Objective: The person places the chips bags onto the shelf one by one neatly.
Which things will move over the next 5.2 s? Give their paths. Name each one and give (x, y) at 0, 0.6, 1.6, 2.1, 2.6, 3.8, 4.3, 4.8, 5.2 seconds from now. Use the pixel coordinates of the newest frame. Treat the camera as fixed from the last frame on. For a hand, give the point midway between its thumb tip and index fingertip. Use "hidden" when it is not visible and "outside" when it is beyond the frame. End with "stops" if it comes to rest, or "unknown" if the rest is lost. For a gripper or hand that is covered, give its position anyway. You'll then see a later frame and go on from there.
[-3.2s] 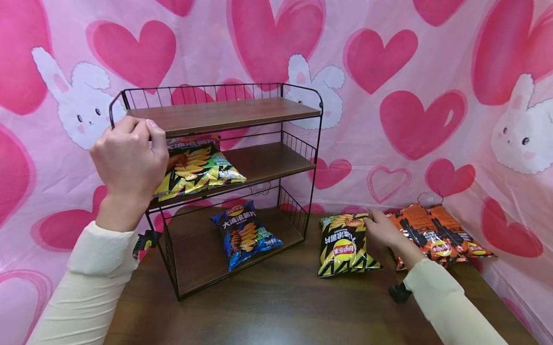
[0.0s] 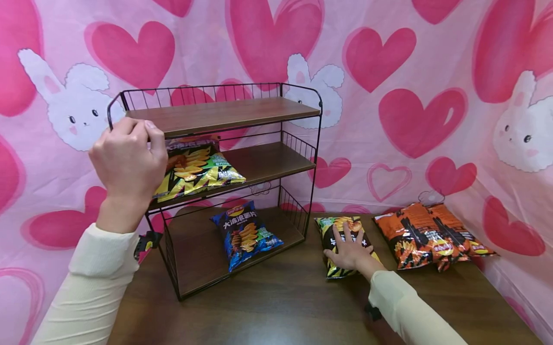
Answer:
yellow and black chips bag: (346, 246) (344, 243) (342, 242) (343, 242) (343, 247) (349, 252) (347, 255) stops
right hand: (331, 240) (330, 236) (339, 235) (343, 237) (342, 241) (349, 253) (347, 259) (346, 265) (345, 260)

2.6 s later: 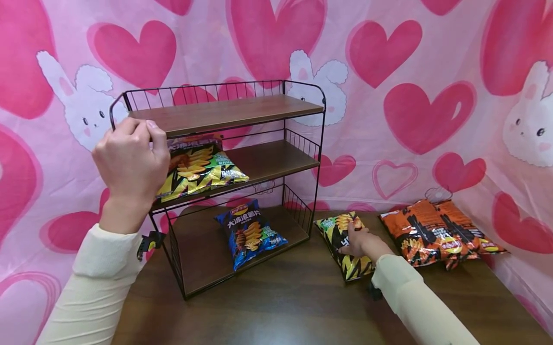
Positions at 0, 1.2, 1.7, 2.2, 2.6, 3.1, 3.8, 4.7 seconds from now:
yellow and black chips bag: (348, 245) (354, 251) (353, 254) (352, 257) (349, 254) (347, 249) (350, 246) (355, 246)
right hand: (347, 239) (354, 251) (353, 258) (351, 264) (350, 259) (349, 250) (346, 243) (334, 241)

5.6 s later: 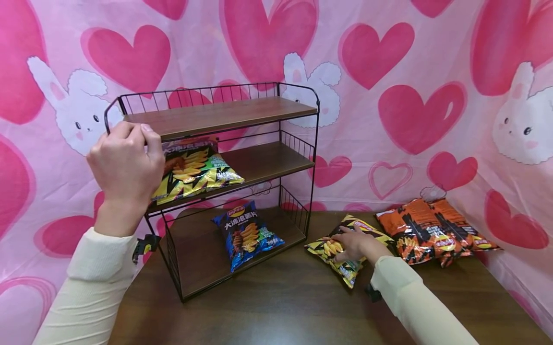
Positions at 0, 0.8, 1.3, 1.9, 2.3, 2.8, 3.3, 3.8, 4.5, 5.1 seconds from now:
yellow and black chips bag: (350, 248) (352, 247) (352, 248) (352, 249) (351, 247) (351, 248) (350, 246) (348, 244) (344, 237) (348, 235)
right hand: (335, 253) (347, 264) (350, 258) (344, 238) (341, 243) (340, 245) (343, 245) (343, 242) (343, 233) (347, 230)

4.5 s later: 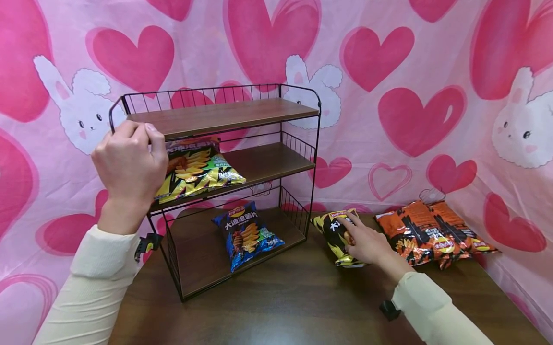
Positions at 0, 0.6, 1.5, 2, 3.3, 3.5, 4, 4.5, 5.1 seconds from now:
yellow and black chips bag: (344, 238) (348, 236) (328, 207) (308, 190) (278, 154) (276, 158) (278, 164) (277, 162) (269, 153)
right hand: (343, 234) (347, 231) (334, 205) (314, 189) (275, 142) (271, 144) (268, 177) (277, 168) (266, 150)

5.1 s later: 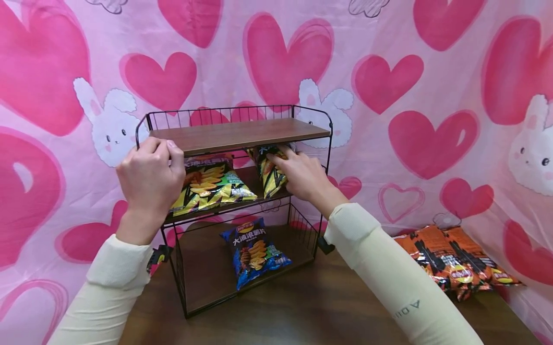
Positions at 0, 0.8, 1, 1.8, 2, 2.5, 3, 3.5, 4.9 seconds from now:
right hand: (277, 166) (262, 151) (260, 161) (261, 170) (260, 171) (261, 158) (274, 159) (302, 178) (415, 244)

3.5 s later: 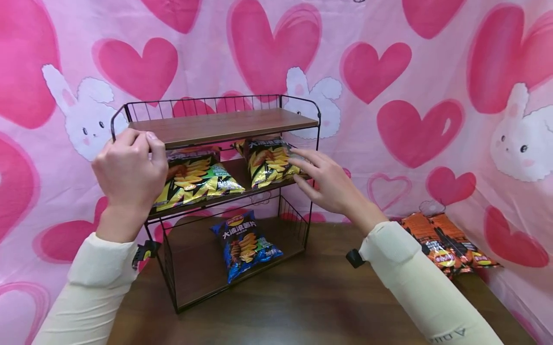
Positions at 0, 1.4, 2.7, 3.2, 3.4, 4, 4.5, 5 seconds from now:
orange chips bag: (426, 242) (414, 245) (393, 252) (380, 256) (380, 256) (380, 256) (380, 255) (372, 248)
right hand: (291, 171) (402, 233) (382, 251) (368, 255) (365, 256) (364, 258) (368, 255) (371, 250)

